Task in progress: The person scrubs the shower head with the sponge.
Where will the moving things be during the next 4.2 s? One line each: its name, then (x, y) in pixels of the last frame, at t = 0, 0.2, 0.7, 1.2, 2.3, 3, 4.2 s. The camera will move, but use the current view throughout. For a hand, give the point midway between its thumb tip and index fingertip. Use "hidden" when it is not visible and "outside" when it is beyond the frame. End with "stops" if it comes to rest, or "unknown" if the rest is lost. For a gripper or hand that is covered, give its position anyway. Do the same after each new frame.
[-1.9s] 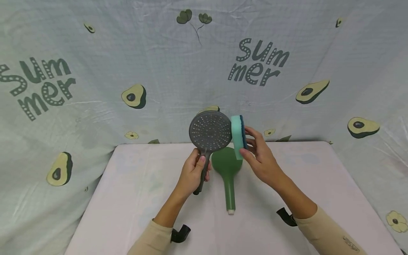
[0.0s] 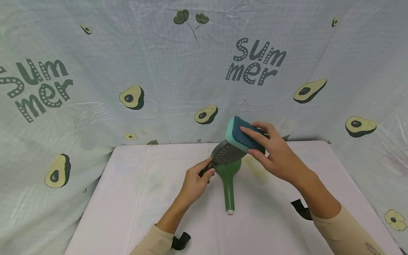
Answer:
gray shower head: (222, 156) (224, 154) (232, 134) (217, 156) (203, 152) (199, 156) (215, 144)
blue and teal sponge: (244, 135) (252, 134) (226, 150) (239, 135) (243, 152) (261, 155) (235, 154)
left hand: (211, 163) (212, 163) (215, 162) (214, 162) (203, 160) (190, 148) (208, 141)
right hand: (242, 142) (251, 138) (226, 160) (234, 144) (240, 161) (256, 162) (230, 162)

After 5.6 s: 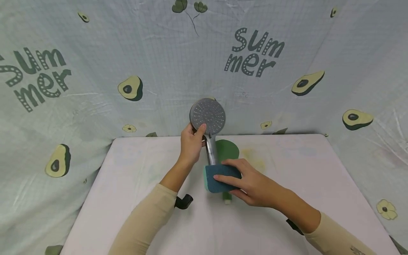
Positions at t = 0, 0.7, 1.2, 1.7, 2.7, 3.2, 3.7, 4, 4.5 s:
gray shower head: (209, 130) (211, 130) (209, 127) (211, 133) (210, 138) (209, 134) stops
blue and teal sponge: (222, 178) (219, 155) (220, 156) (229, 148) (229, 155) (221, 179) (221, 154) (221, 172) (225, 158)
left hand: (202, 123) (204, 124) (203, 121) (204, 127) (203, 131) (202, 127) (207, 127) (202, 125) (203, 127)
right hand: (219, 184) (215, 164) (217, 164) (224, 156) (226, 162) (218, 184) (217, 163) (218, 178) (221, 168)

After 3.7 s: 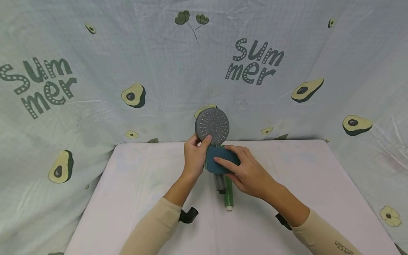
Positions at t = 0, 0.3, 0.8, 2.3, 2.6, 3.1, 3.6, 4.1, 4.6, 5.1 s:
gray shower head: (214, 139) (210, 137) (211, 139) (210, 135) (209, 135) (204, 133) (207, 131) (204, 130) stops
blue and teal sponge: (222, 159) (222, 178) (226, 164) (219, 161) (217, 171) (224, 167) (223, 151) (227, 163) (228, 166) (226, 178)
left hand: (208, 133) (203, 131) (204, 133) (204, 129) (203, 129) (197, 127) (196, 127) (194, 125) (191, 125) (195, 128)
right hand: (218, 168) (219, 183) (221, 174) (217, 169) (216, 177) (223, 172) (224, 154) (227, 162) (228, 169) (222, 186)

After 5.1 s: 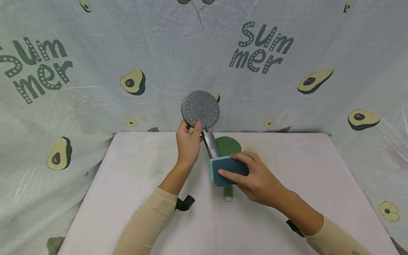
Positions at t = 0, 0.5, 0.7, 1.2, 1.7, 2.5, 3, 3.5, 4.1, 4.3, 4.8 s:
gray shower head: (205, 123) (200, 123) (201, 122) (201, 121) (203, 122) (202, 129) (204, 133) (206, 133) (217, 135) (214, 129) (211, 127)
blue and teal sponge: (228, 171) (230, 171) (237, 166) (222, 174) (232, 170) (243, 162) (242, 163) (242, 161) (237, 136) (232, 134) (221, 178)
left hand: (196, 118) (192, 118) (191, 117) (191, 116) (193, 116) (190, 119) (204, 125) (200, 124) (212, 133) (212, 132) (208, 126)
right hand: (224, 178) (228, 177) (236, 172) (221, 182) (228, 177) (239, 169) (238, 169) (238, 167) (235, 141) (228, 140) (220, 181)

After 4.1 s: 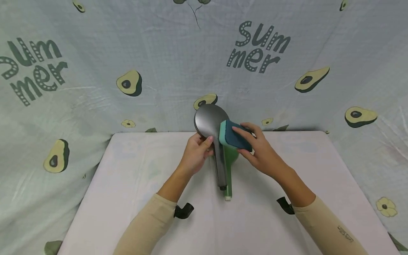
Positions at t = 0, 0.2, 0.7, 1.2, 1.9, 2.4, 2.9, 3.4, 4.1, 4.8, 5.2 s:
gray shower head: (215, 135) (212, 129) (209, 127) (212, 128) (209, 126) (205, 125) (208, 125) (203, 123) (204, 126) (205, 126) (198, 124)
blue and teal sponge: (235, 135) (230, 133) (220, 178) (229, 134) (223, 147) (222, 166) (223, 146) (219, 176) (218, 159) (224, 140) (226, 165)
left hand: (210, 133) (210, 132) (206, 126) (209, 132) (206, 129) (202, 123) (206, 124) (200, 122) (200, 125) (201, 128) (191, 121)
right hand: (233, 141) (227, 140) (219, 181) (225, 141) (221, 152) (218, 172) (221, 154) (220, 183) (217, 165) (224, 139) (225, 165)

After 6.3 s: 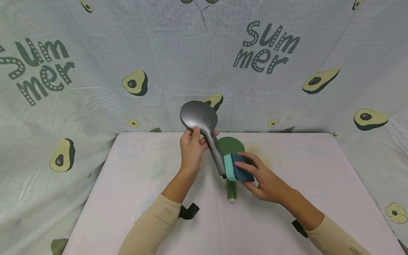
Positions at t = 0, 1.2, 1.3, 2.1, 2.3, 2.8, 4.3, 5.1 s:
gray shower head: (205, 127) (202, 124) (204, 124) (200, 126) (201, 126) (201, 128) (178, 159) (169, 163)
blue and teal sponge: (238, 167) (237, 170) (232, 173) (230, 176) (223, 181) (230, 182) (290, 150) (298, 148)
left hand: (198, 122) (197, 121) (197, 122) (194, 122) (195, 123) (191, 123) (171, 152) (158, 156)
right hand: (235, 173) (236, 174) (232, 178) (228, 181) (220, 186) (228, 188) (286, 155) (297, 150)

